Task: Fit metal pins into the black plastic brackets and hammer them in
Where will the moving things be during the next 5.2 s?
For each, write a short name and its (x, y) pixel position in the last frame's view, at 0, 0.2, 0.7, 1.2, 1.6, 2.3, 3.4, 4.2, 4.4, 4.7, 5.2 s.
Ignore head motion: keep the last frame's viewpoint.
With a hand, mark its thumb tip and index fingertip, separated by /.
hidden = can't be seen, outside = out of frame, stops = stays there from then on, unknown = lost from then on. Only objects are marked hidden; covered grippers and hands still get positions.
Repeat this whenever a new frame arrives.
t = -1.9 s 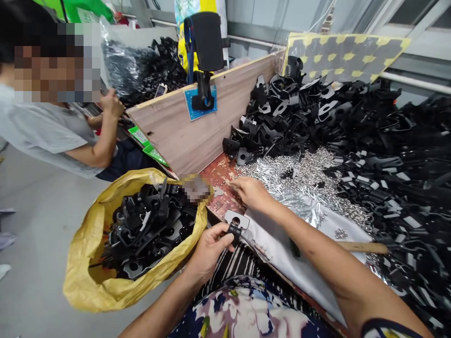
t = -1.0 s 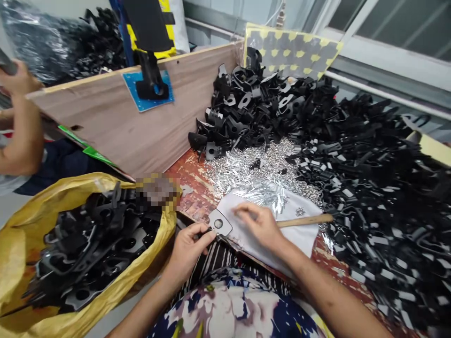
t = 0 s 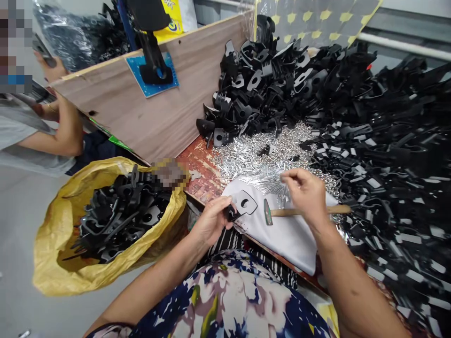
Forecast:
wooden-handled hammer: (297, 212) (297, 212) (297, 212) (297, 212) (297, 212) (309, 224) (277, 244) (300, 235) stops
black plastic bracket with hole: (241, 206) (241, 211) (243, 212) (240, 208) (236, 223) (239, 223) (236, 222) hidden hidden hidden hidden
black plastic bracket with hole: hidden hidden hidden hidden hidden hidden hidden hidden hidden (249, 138) (254, 206)
thin silver metal pin: (282, 178) (252, 200) (247, 206) (239, 211) (240, 226) (241, 221) hidden hidden hidden hidden hidden
left hand: (233, 198)/(233, 207) (240, 199)/(240, 207) (242, 199)/(242, 202) (242, 203)/(240, 210) (237, 232)/(231, 222) (237, 219)/(243, 220) (232, 219)/(241, 221) unknown
right hand: (282, 178)/(279, 177) (260, 201)/(262, 199) (254, 206)/(252, 210) (246, 218)/(236, 224) (247, 231)/(236, 234) (308, 226)/(310, 224) (285, 249)/(278, 227) (264, 167)/(266, 178) (242, 122)/(249, 135) (253, 147)/(250, 146) (322, 156)/(316, 150)

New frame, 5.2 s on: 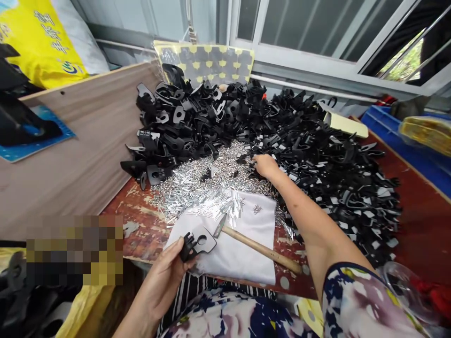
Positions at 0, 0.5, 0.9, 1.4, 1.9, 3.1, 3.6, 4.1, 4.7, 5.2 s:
black plastic bracket with hole: (198, 242) (205, 237) (231, 243) (224, 250) (218, 240) (222, 264) (185, 252) (183, 250) (190, 263) (185, 262)
small black plastic clip lever: (250, 161) (256, 183) (233, 249) (224, 255) (214, 248) (220, 274) (173, 265) (172, 262) (190, 268) (183, 265)
thin silver metal pin: hidden hidden hidden hidden hidden hidden hidden (216, 201) (190, 256) (192, 258)
left hand: (188, 240)/(191, 240) (204, 247)/(203, 251) (236, 249)/(236, 252) (225, 255)/(227, 256) (216, 248)/(213, 253) (226, 276)/(223, 286) (188, 257)/(180, 273) (166, 249)/(176, 255) (186, 246)/(192, 251) (188, 272)/(184, 263)
right hand: (254, 166)/(249, 162) (256, 185)/(248, 180) (239, 237)/(225, 234) (232, 251)/(219, 247) (248, 199)/(242, 200) (227, 287)/(230, 265) (208, 218)/(203, 224) (220, 201)/(217, 205) (196, 252)/(196, 260) (195, 260)/(194, 267)

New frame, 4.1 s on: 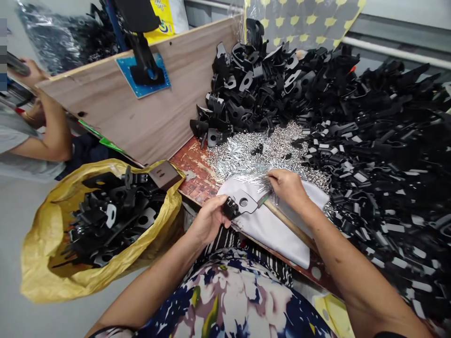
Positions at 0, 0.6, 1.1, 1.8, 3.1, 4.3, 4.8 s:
wooden-handled hammer: (289, 223) (289, 223) (289, 223) (300, 239) (299, 228) stops
black plastic bracket with hole: (240, 204) (244, 216) (239, 214) (232, 220) hidden hidden hidden
black plastic bracket with hole: hidden hidden hidden hidden hidden (215, 156) (220, 186)
small black plastic clip lever: (230, 209) (243, 220) (237, 215) hidden hidden hidden hidden
thin silver metal pin: (265, 176) (245, 210) (245, 213) (233, 217) hidden hidden hidden
left hand: (228, 197)/(232, 206) (244, 201)/(244, 209) (244, 221)/(236, 214) (229, 217)/(236, 220) unknown
right hand: (270, 177)/(265, 180) (252, 209)/(250, 215) (248, 215)/(245, 221) (294, 244)/(288, 222) (235, 231)/(229, 217) (253, 237)/(248, 230) (342, 201)/(340, 202)

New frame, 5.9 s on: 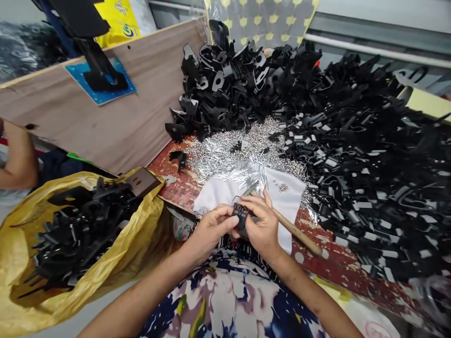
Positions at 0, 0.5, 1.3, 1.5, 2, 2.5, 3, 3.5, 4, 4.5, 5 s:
wooden-handled hammer: (284, 222) (284, 222) (284, 222) (284, 222) (284, 222) (284, 222) (284, 222) (284, 222) (284, 222) (282, 216) (253, 231)
black plastic bracket with hole: (240, 214) (241, 217) (245, 204) (245, 198) (240, 196) (233, 193) (235, 197) (235, 201) (231, 208) (213, 219) (211, 217)
small black plastic clip lever: (242, 220) (240, 222) (243, 214) (244, 210) (231, 204) (223, 201) (227, 205) (228, 210) (227, 213) hidden hidden
thin silver metal pin: hidden hidden hidden hidden hidden (272, 173) (242, 195) (232, 204) (234, 205) hidden hidden
left hand: (240, 218)/(241, 223) (239, 220)/(242, 225) (244, 214)/(243, 216) (251, 218)/(247, 217) (241, 206)/(233, 212) (227, 197)/(220, 205) (226, 194)/(227, 201) (231, 197)/(228, 205) (221, 208)/(222, 207) (208, 215)/(213, 215) (208, 214)/(216, 218)
right hand: (246, 210)/(236, 205) (248, 216)/(237, 209) (280, 183)/(275, 185) (269, 202)/(266, 198) (276, 179)/(269, 179) (278, 177)/(273, 177) (254, 200)/(241, 198) (239, 209)/(234, 214) (236, 212)/(232, 220) (278, 219)/(281, 216) (255, 234)/(242, 216)

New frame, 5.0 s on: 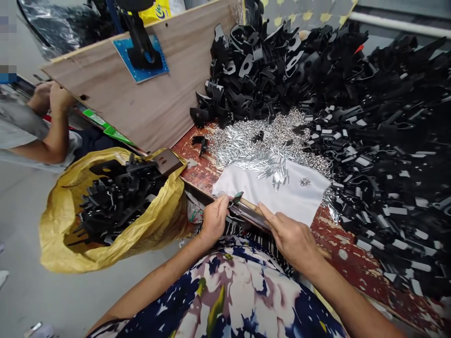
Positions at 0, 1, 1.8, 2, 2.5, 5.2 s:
wooden-handled hammer: (271, 220) (285, 191) stops
yellow woven sack of black brackets: (115, 208) (103, 205) (126, 214) (118, 221) (94, 208) (97, 208)
brown metal block: (167, 162) (167, 162) (190, 142) (187, 146) stops
left hand: (228, 198)/(234, 203) (125, 237)/(120, 236) (137, 258)/(135, 265) (127, 267)/(122, 279) (52, 249)/(58, 259) unknown
right hand: (275, 222)/(264, 203) (181, 175)/(181, 166) (183, 144)/(189, 132) (182, 147)/(186, 135) (134, 186)/(141, 188) (137, 208)/(111, 188)

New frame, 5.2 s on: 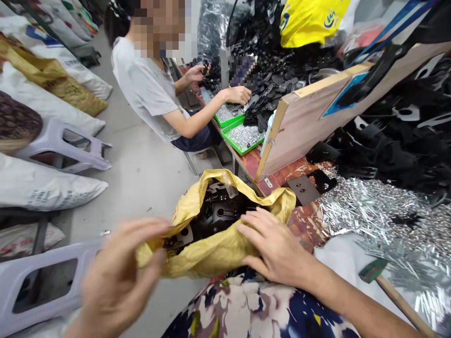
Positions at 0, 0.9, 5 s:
yellow woven sack of black brackets: (211, 225) (221, 217) outside
right hand: (250, 252)/(239, 223) (249, 229)/(249, 230) outside

